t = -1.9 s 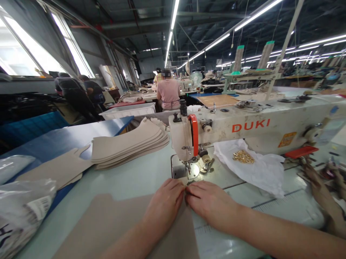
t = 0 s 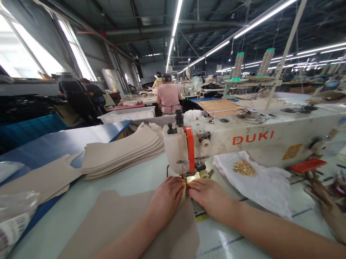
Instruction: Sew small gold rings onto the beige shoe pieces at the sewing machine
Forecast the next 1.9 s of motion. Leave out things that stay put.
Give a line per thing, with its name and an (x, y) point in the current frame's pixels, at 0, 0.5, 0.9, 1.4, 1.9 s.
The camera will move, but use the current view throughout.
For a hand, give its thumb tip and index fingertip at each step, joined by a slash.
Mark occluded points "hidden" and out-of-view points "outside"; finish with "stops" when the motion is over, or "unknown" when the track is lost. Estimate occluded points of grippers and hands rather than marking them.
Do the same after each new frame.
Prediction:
beige shoe piece: (134, 227) (136, 228) (132, 233) (137, 217) (135, 217)
left hand: (184, 186)/(188, 188) (184, 185)/(188, 188) (182, 193)/(187, 186) stops
right hand: (192, 198)/(189, 197) (191, 198)/(188, 196) (191, 206)/(189, 204) (191, 202)/(189, 201) (190, 203)/(190, 202)

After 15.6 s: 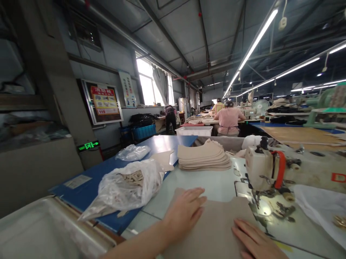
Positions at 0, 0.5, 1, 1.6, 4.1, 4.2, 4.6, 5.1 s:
beige shoe piece: (210, 229) (206, 221) (202, 214) stops
small beige fabric strip: hidden hidden hidden (129, 170) hidden hidden hidden (245, 208)
left hand: (199, 206)/(206, 197) (147, 181)/(149, 180) (142, 175)/(140, 181) (127, 166)/(132, 164) (240, 216)/(242, 216) (240, 217)/(242, 217) (241, 218)/(243, 218) (242, 208)/(241, 214)

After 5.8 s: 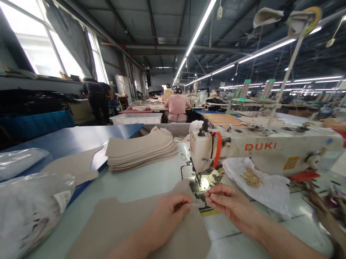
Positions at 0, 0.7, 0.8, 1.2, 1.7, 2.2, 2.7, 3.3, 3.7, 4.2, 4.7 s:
small beige fabric strip: (192, 202) (189, 198) (188, 198) (190, 196) (189, 197) (188, 201) (187, 205) (187, 206) (186, 207) (189, 202) (189, 201)
small gold ring: (207, 197) (194, 201) (194, 200) (194, 195) (192, 196) (191, 201) (190, 205) (190, 204) (188, 206) (191, 201) (192, 201)
left hand: (188, 207)/(191, 213) (185, 202)/(186, 207) (185, 201)/(186, 207) (185, 201)/(185, 207) (183, 201)/(185, 207) (184, 208)/(189, 210) (191, 205)/(187, 202) (194, 205)/(187, 203) (183, 211)/(184, 207) (187, 209)/(182, 206) (191, 203)/(185, 201)
right hand: (212, 197)/(210, 194) (194, 201)/(189, 193) (193, 199)/(190, 191) (196, 195)/(190, 192) (195, 198)/(188, 193) (194, 203)/(184, 202) (190, 203)/(191, 208) (189, 202)/(189, 206) (187, 213)/(189, 209) (193, 203)/(193, 210) (195, 202)/(195, 206)

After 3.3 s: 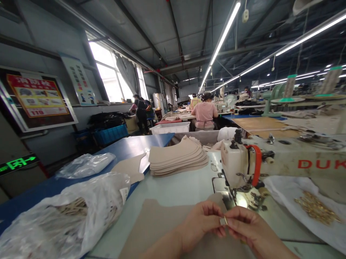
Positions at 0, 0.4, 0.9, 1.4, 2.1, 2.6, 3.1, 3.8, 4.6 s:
beige shoe piece: (178, 234) (178, 234) (178, 234) (178, 234) (178, 234) (187, 242) (190, 244) (191, 243) (192, 241)
small beige fabric strip: (223, 222) (221, 222) (224, 218) (225, 216) (225, 218) (242, 226) (231, 211) (235, 209) (237, 215)
small gold ring: (226, 220) (223, 222) (227, 217) (228, 218) (228, 218) (248, 228) (235, 212) hidden hidden
left hand: (230, 223)/(222, 219) (218, 227)/(218, 222) (222, 225)/(217, 220) (226, 220)/(220, 215) (222, 221)/(221, 216) (221, 220)/(222, 202) (226, 222)/(230, 213) (230, 214)/(235, 224) (232, 214)/(235, 224)
right hand: (225, 218)/(225, 222) (222, 229)/(225, 225) (228, 220)/(230, 228) (231, 220)/(232, 225) (233, 222)/(231, 228) (247, 228)/(249, 231) (236, 217)/(238, 222) (242, 215)/(240, 219) (250, 227)/(247, 229)

